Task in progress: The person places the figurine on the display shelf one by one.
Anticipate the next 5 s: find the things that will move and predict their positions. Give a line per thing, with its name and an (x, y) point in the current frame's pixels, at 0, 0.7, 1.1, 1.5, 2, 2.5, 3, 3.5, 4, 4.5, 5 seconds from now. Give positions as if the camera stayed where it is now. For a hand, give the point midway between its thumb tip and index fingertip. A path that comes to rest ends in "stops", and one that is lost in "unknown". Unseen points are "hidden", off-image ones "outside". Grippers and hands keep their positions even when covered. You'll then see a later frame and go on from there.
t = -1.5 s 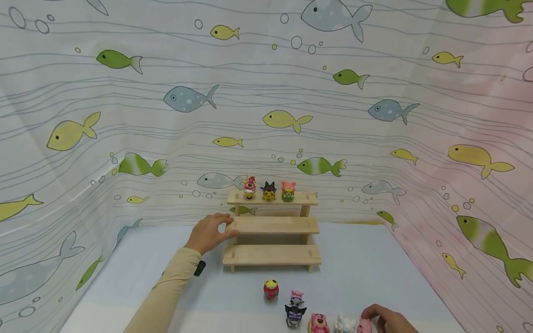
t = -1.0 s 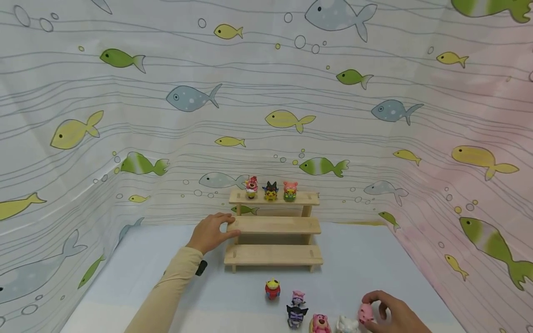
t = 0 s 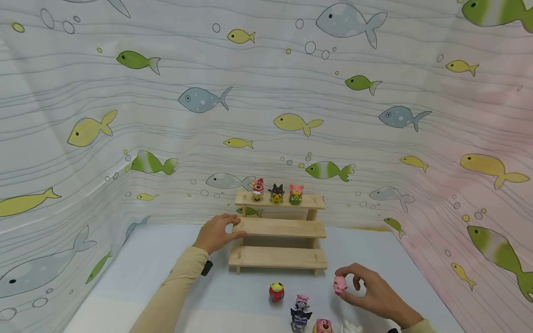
small pink pig figurine: (340, 285) (317, 260) (305, 247) (290, 238) (268, 229) (256, 224) stops
right hand: (333, 285) (312, 260) (299, 249) (284, 239) (262, 230) (251, 224) (249, 224) (248, 224) (249, 222) (260, 227) (284, 241)

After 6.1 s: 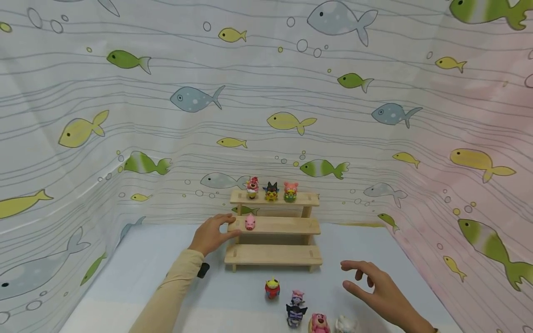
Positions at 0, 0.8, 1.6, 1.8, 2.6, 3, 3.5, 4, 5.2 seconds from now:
yellow figurine with white hood: (345, 326) (345, 326) (346, 326) (346, 326) (346, 326) (345, 325) (346, 310) (342, 289) (313, 247)
right hand: (338, 275) (344, 307) (342, 322) (342, 324) (341, 323) (342, 323) (340, 309) (336, 289) (309, 248)

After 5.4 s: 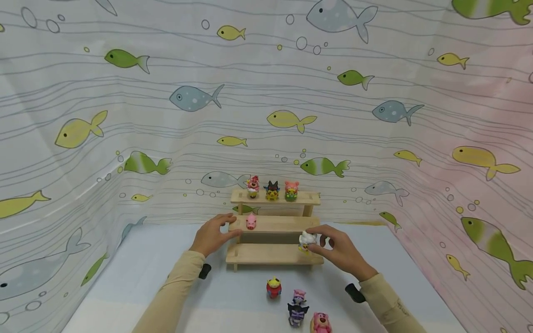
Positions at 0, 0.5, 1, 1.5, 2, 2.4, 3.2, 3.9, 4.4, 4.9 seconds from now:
yellow figurine with white hood: (306, 242) (289, 228) (276, 220) (272, 218) stops
right hand: (303, 241) (285, 226) (271, 216) (267, 214) (265, 214) (267, 212) (291, 219) (307, 255) (322, 283) (326, 304)

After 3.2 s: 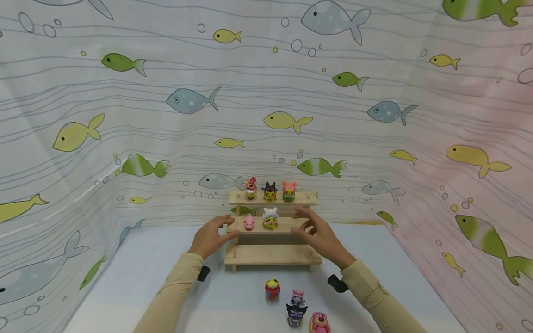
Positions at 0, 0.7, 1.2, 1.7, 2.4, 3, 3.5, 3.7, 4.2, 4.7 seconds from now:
pink bear figurine on tan base: (319, 323) (319, 323) (319, 323) (319, 323) (319, 323) (320, 323) (320, 323) (320, 323) (322, 321) (326, 309)
right hand: (288, 219) (305, 255) (319, 282) (324, 303) (321, 314) (318, 323) (316, 325) (316, 325) (318, 323) (320, 308)

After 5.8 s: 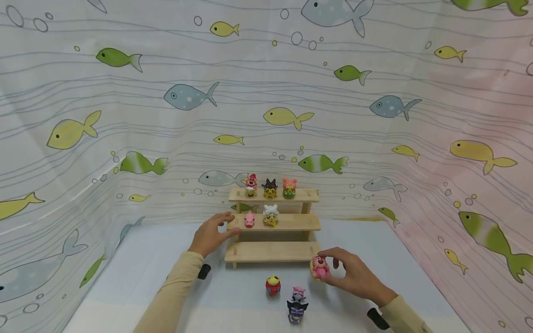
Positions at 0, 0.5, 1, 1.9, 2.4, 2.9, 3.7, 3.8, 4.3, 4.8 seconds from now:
pink bear figurine on tan base: (319, 266) (310, 253) (303, 237) (295, 217) stops
right hand: (314, 268) (304, 254) (298, 237) (289, 215) (288, 216) (288, 216) (299, 225) (302, 228) (305, 259) (303, 289)

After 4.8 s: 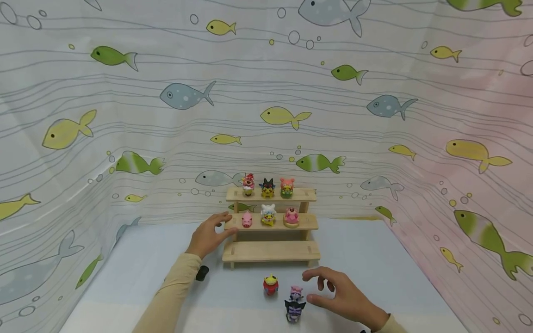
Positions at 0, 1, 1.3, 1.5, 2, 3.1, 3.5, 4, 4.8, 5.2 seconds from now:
black and purple Kuromi figurine: (293, 311) (293, 311) (293, 311) (293, 311) (294, 311) (293, 307) (291, 301) (292, 279) (280, 258) (265, 251)
left hand: (229, 225) (229, 225) (225, 228) (222, 236) (226, 252) stops
right hand: (301, 289) (291, 312) (290, 313) (290, 314) (288, 315) (285, 312) (284, 303) (285, 279) (272, 257) (258, 250)

